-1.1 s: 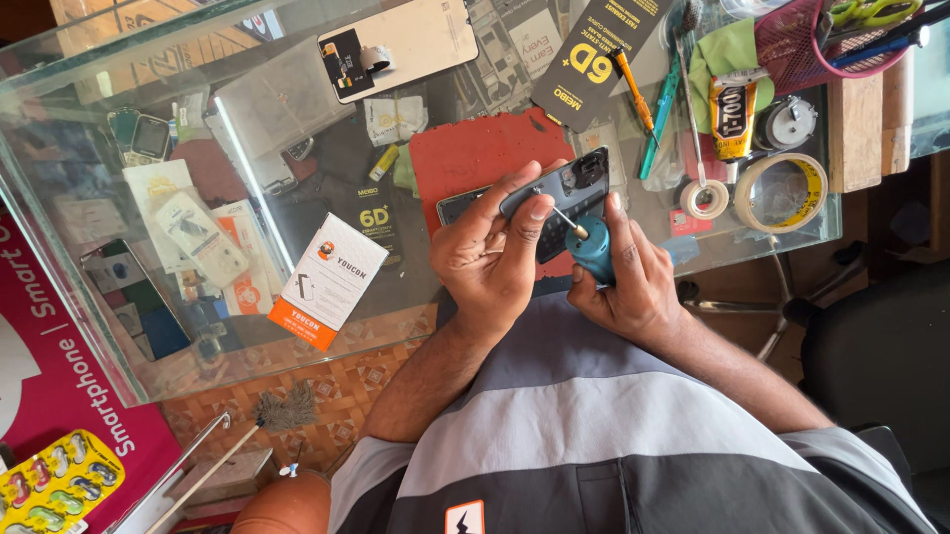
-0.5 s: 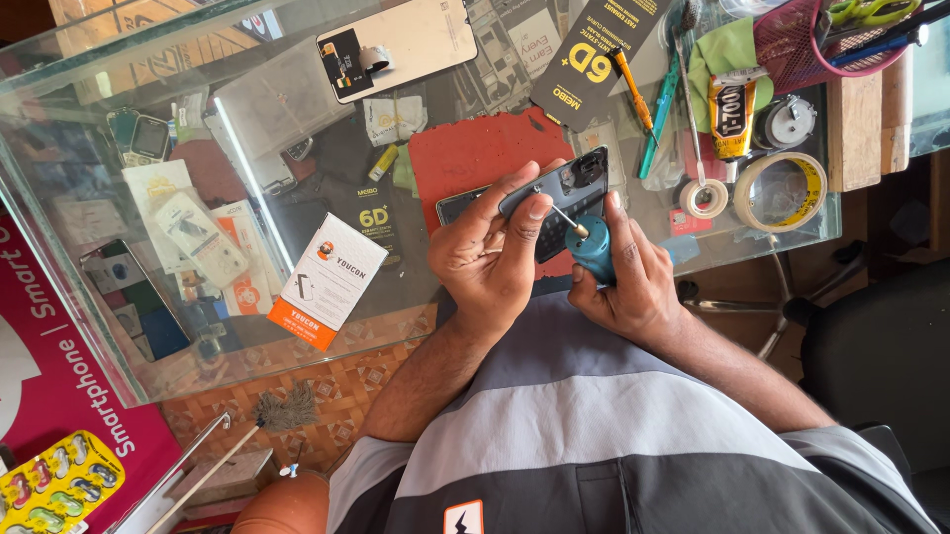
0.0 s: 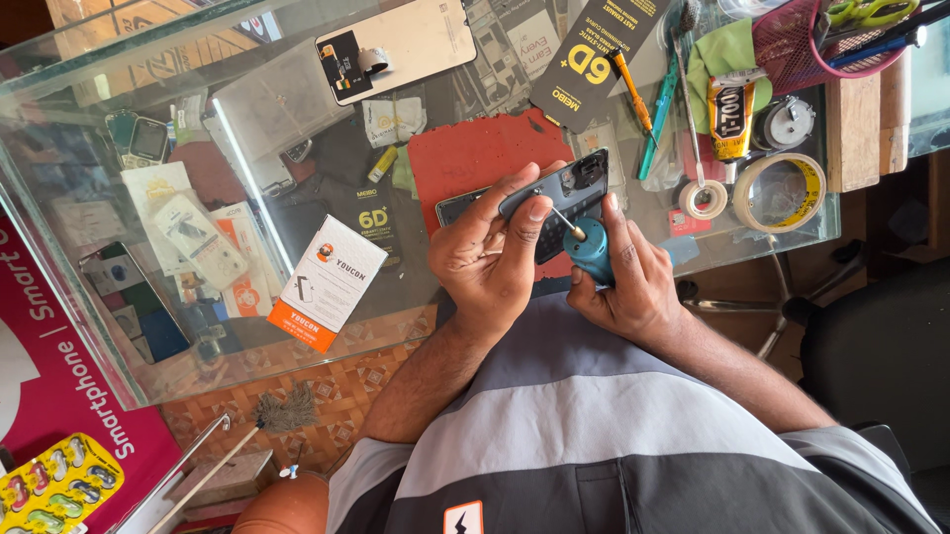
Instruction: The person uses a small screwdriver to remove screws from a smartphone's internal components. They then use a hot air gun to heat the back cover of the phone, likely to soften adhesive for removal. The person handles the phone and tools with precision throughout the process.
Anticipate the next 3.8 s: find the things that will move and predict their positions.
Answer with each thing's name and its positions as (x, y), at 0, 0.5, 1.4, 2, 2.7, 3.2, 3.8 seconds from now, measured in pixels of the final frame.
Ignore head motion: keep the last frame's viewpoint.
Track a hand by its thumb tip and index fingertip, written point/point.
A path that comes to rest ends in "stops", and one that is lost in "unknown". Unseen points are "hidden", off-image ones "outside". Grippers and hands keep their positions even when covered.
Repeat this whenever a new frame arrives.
dark gray smartphone frame: (560, 202) (555, 201) (554, 203) (552, 205) (552, 211) (538, 228) (529, 242)
teal rotary tool with metal shaft: (589, 249) (587, 248) (591, 248) (590, 248) (591, 248) (613, 231) (641, 224)
left hand: (541, 205)/(532, 166) (540, 208)/(531, 169) (533, 204)/(524, 166) (532, 205)/(523, 168) (531, 208)/(520, 174) (526, 197)/(508, 154) (526, 199)/(515, 149)
right hand: (582, 261)/(616, 197) (581, 261)/(615, 197) (583, 260)/(618, 192) (585, 264)/(615, 195) (585, 264)/(611, 192) (607, 244)/(629, 175) (642, 240)/(646, 163)

